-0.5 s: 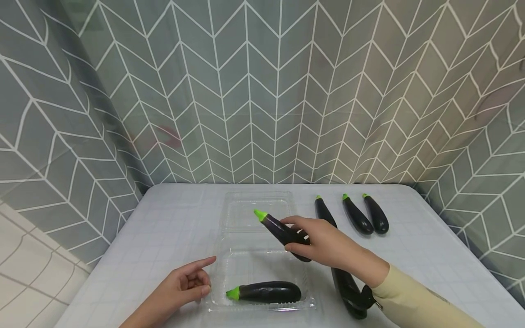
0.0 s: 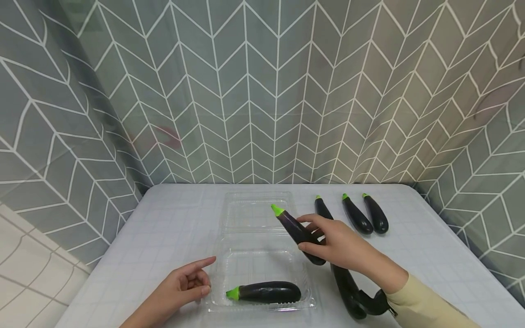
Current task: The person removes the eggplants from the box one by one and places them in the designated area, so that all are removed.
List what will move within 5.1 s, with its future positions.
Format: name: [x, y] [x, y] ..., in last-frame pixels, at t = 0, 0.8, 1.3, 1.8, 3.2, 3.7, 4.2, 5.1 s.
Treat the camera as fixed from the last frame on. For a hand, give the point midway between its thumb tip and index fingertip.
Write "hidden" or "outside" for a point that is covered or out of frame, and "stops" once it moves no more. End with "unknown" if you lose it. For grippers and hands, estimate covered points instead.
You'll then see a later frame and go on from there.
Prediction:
dark purple eggplant with green stem: [299, 234] [336, 236] [348, 241] [363, 248] [387, 268] [390, 273] stops
right hand: [296, 236] [334, 235] [347, 238] [360, 243] [387, 261] [391, 266] stops

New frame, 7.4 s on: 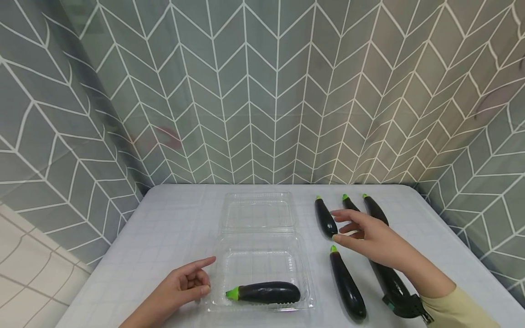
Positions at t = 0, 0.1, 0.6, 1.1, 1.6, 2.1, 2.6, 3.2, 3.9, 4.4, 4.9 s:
dark purple eggplant with green stem: [266, 292] [266, 292] [266, 292] [266, 292] [266, 292] [266, 292] [265, 292] [264, 282] [273, 266] [287, 251] [305, 245]
right hand: [332, 227] [325, 229] [295, 240] [270, 256] [257, 273] [254, 292] [253, 299] [254, 284] [264, 263] [280, 246] [301, 238]

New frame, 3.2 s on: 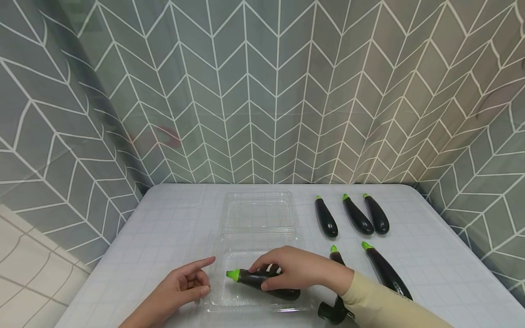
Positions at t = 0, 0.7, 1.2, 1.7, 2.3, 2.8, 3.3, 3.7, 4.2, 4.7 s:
dark purple eggplant with green stem: [264, 282] [273, 266] [288, 252] [306, 245] [336, 243] [362, 243] [385, 247] [401, 255] [420, 261] [424, 264]
right hand: [254, 284] [264, 263] [281, 247] [301, 238] [333, 233] [361, 233] [385, 237] [403, 244] [416, 250] [423, 253]

